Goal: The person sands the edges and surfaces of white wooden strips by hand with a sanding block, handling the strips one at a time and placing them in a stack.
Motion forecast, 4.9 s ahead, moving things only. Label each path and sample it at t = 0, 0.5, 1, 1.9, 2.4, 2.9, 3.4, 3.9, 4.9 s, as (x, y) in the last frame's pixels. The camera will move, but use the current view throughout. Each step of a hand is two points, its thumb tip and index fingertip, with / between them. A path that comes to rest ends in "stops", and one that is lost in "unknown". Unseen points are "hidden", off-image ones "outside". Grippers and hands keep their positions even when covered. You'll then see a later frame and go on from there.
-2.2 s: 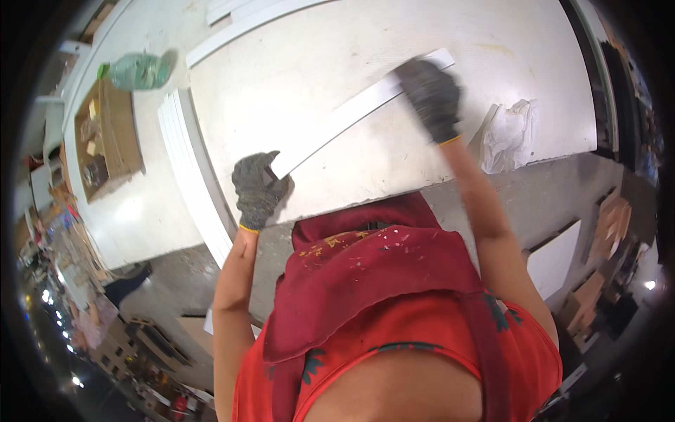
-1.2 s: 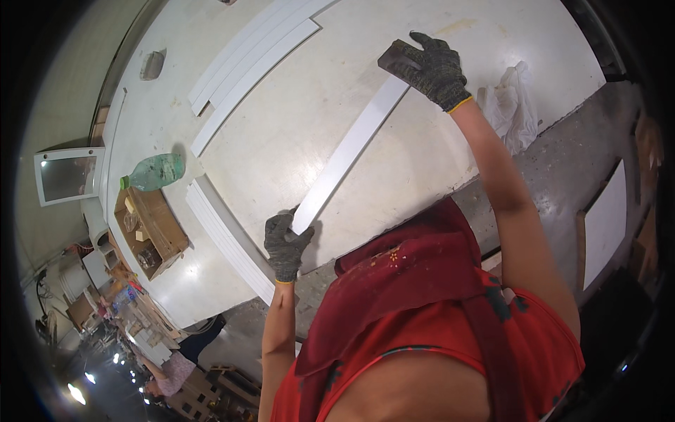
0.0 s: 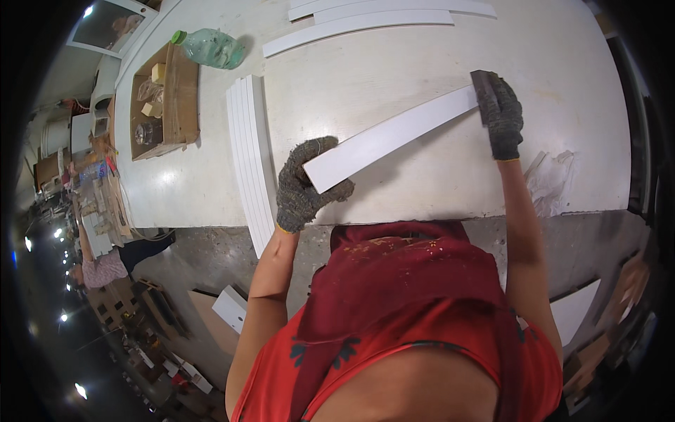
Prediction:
dark sanding block: (482, 93) (401, 100) (366, 106) (417, 69) (291, 143) (451, 58) (472, 68) (363, 160) (410, 90)
white wooden strip: (392, 134) (348, 127) (346, 127) (334, 121) (358, 109) (359, 135) (359, 141) (395, 124) (387, 141)
left hand: (345, 186)/(326, 137) (298, 135)/(310, 127) (286, 145)/(293, 131) (266, 157)/(259, 140) (259, 164)/(260, 151) (277, 195)/(280, 186) (299, 207)/(291, 199) (330, 213)/(330, 196) (337, 216)/(335, 199)
right hand: (480, 92)/(490, 76) (401, 124)/(401, 86) (376, 135)/(355, 105) (416, 87)/(412, 69) (305, 167)/(287, 145) (437, 81)/(433, 64) (468, 82)/(464, 63) (367, 185)/(353, 162) (415, 111)/(403, 93)

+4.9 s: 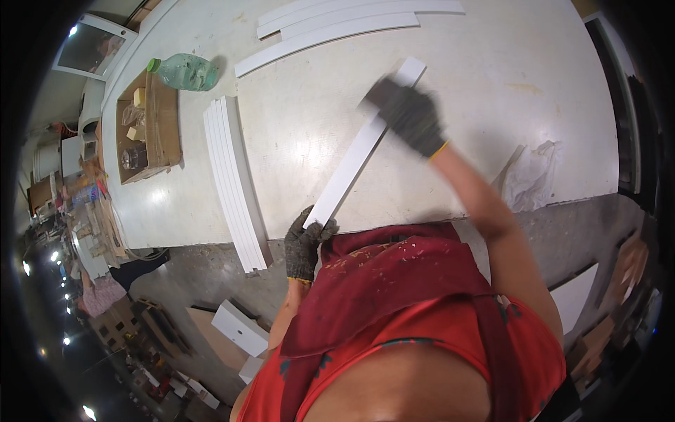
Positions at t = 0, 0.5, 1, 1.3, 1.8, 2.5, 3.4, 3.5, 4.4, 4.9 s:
dark sanding block: (380, 96) (466, 69) (466, 66) (467, 66) (465, 72) (414, 73) (456, 26) (456, 28) (405, 71) (340, 145)
white wooden strip: (361, 148) (339, 137) (274, 166) (264, 166) (246, 173) stops
white wooden strip: (323, 36) (323, 36) (323, 36) (323, 36) (323, 36) (391, 80) (400, 85) (400, 85) (386, 93) (386, 96)
left hand: (317, 225)/(315, 209) (305, 237)/(302, 220) (286, 254)/(292, 242) (276, 260)/(284, 245) (287, 110)/(278, 85) (350, 142)/(338, 109) (350, 155)/(334, 125) (351, 155)/(334, 125) (348, 163)/(313, 127) (327, 162)/(300, 132)
right hand: (386, 116)/(373, 100) (459, 78)/(465, 58) (460, 76)/(466, 56) (461, 75)/(467, 55) (455, 81)/(465, 59) (414, 88)/(406, 72) (446, 35)/(448, 25) (445, 35)/(448, 25) (403, 90)/(393, 71) (347, 158)/(330, 147)

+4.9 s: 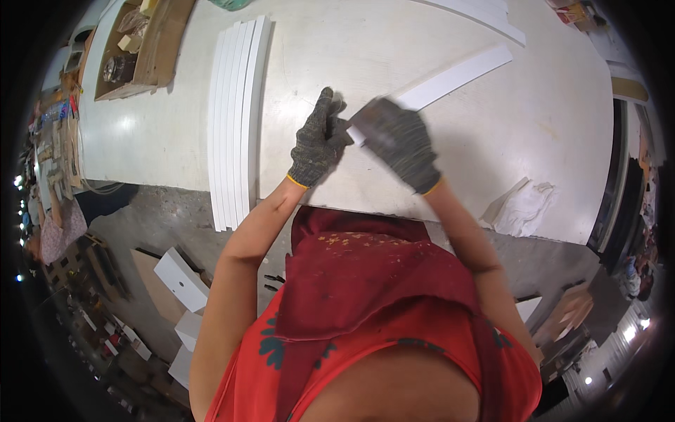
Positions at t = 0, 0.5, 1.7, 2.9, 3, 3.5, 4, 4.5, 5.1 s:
dark sanding block: (369, 119) (370, 128) (446, 104) (433, 73) (474, 52) (490, 49) (518, 53) (505, 50) (502, 61)
white wooden strip: (435, 89) (436, 87) (421, 79) (420, 92) (435, 79) (457, 70) (429, 84) (428, 83) (421, 88)
left hand: (343, 132)/(328, 90) (353, 131)/(329, 88) (362, 144)/(353, 109) (339, 143)/(317, 106) (337, 144)/(322, 109) (398, 100)/(393, 84) (359, 132)/(353, 116) stops
right hand: (371, 135)/(359, 118) (367, 143)/(358, 123) (446, 108)/(457, 91) (426, 88)/(419, 69) (465, 62)/(465, 42) (481, 55)/(486, 37) (515, 62)/(512, 45) (498, 56)/(498, 40) (494, 67)/(494, 50)

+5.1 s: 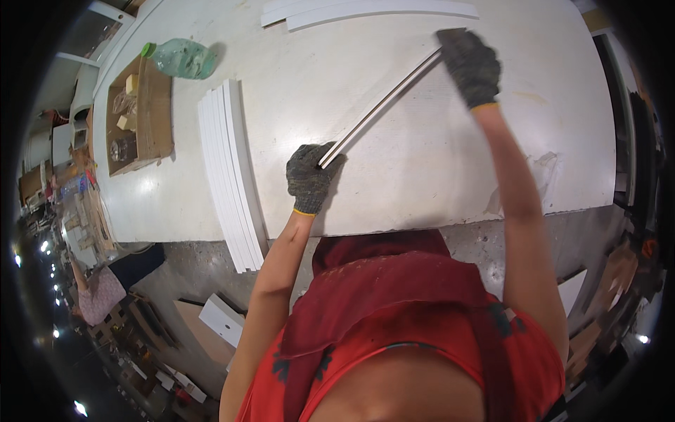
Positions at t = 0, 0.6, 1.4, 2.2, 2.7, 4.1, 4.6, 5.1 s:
dark sanding block: (452, 42) (441, 54) (483, 28) (372, 89) (445, 32) (350, 97) (389, 71) (328, 171)
white wooden strip: (387, 100) (390, 100) (386, 90) (375, 109) (378, 100) (363, 116) (376, 111) (374, 113)
left hand: (343, 158)/(331, 145) (345, 163)/(334, 146) (331, 163)/(318, 155) (321, 183)/(328, 184) (306, 173)/(319, 182) (308, 185)/(313, 202) (326, 209)/(293, 192) (340, 192)/(304, 164)
right hand: (448, 52)/(440, 35) (436, 68)/(423, 49) (477, 26)/(484, 22) (370, 108)/(361, 90) (437, 41)/(435, 24) (353, 117)/(341, 95) (389, 81)/(377, 62) (340, 185)/(319, 177)

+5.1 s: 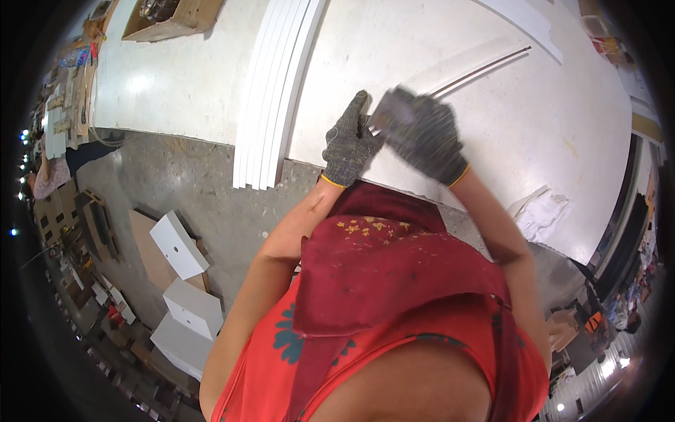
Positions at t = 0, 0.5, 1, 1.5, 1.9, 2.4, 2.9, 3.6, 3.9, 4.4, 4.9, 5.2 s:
dark sanding block: (389, 112) (393, 117) (389, 122) (415, 111) (485, 58) (384, 113) (383, 101) (362, 128) (515, 38) (402, 93) (383, 115) (507, 62)
white wooden strip: (454, 83) (454, 81) (451, 86) (453, 86) (449, 86) (432, 87) (425, 84) (426, 91) (425, 84) (425, 90) (417, 87) (421, 93)
left hand: (382, 138)/(360, 95) (389, 134)/(363, 93) (388, 130)/(366, 91) (388, 131)/(366, 94) (377, 135)/(357, 96) (353, 156)/(351, 141) (347, 152)/(348, 145) (345, 156)/(342, 137) (350, 152)/(348, 138) (348, 144)/(348, 135) (336, 141)/(341, 139) (345, 146)/(345, 137)
right hand: (393, 131)/(380, 112) (394, 136)/(381, 120) (396, 142)/(380, 124) (416, 131)/(405, 111) (482, 68)/(473, 53) (382, 137)/(372, 120) (388, 119)/(381, 99) (364, 159)/(356, 141) (512, 44)/(512, 31) (401, 114)/(396, 97) (387, 128)/(379, 111) (500, 69)/(502, 53)

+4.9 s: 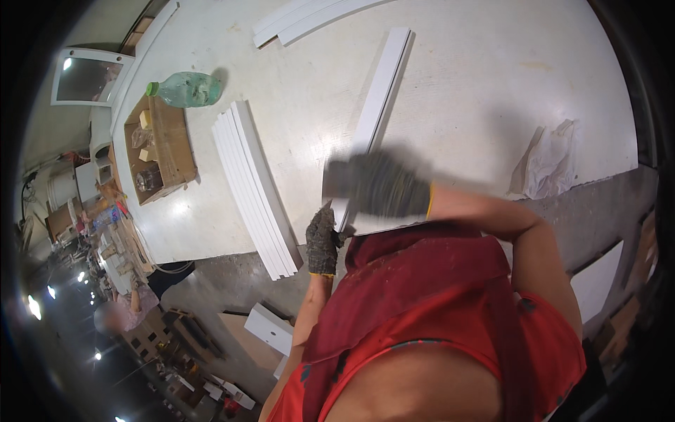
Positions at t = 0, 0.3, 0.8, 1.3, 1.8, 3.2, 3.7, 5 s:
dark sanding block: (339, 179) (415, 43) (402, 89) (403, 87) (355, 158) (376, 37) (347, 47) (363, 33)
white wooden strip: (369, 124) (373, 128) (375, 131) (377, 135) (378, 126) (375, 145) (369, 148) (364, 144)
left hand: (328, 211)/(335, 205) (335, 213)/(336, 203) (339, 213)/(339, 202) (341, 211)/(342, 200) (352, 219)/(351, 203) (348, 244)/(373, 241) (363, 234)/(373, 231) (366, 238)/(371, 241)
right hand: (348, 188)/(335, 178) (416, 55)/(404, 39) (406, 109)/(387, 90) (408, 106)/(392, 88) (359, 176)/(354, 155) (383, 47)/(364, 35) (354, 57)/(338, 45) (364, 42)/(353, 31)

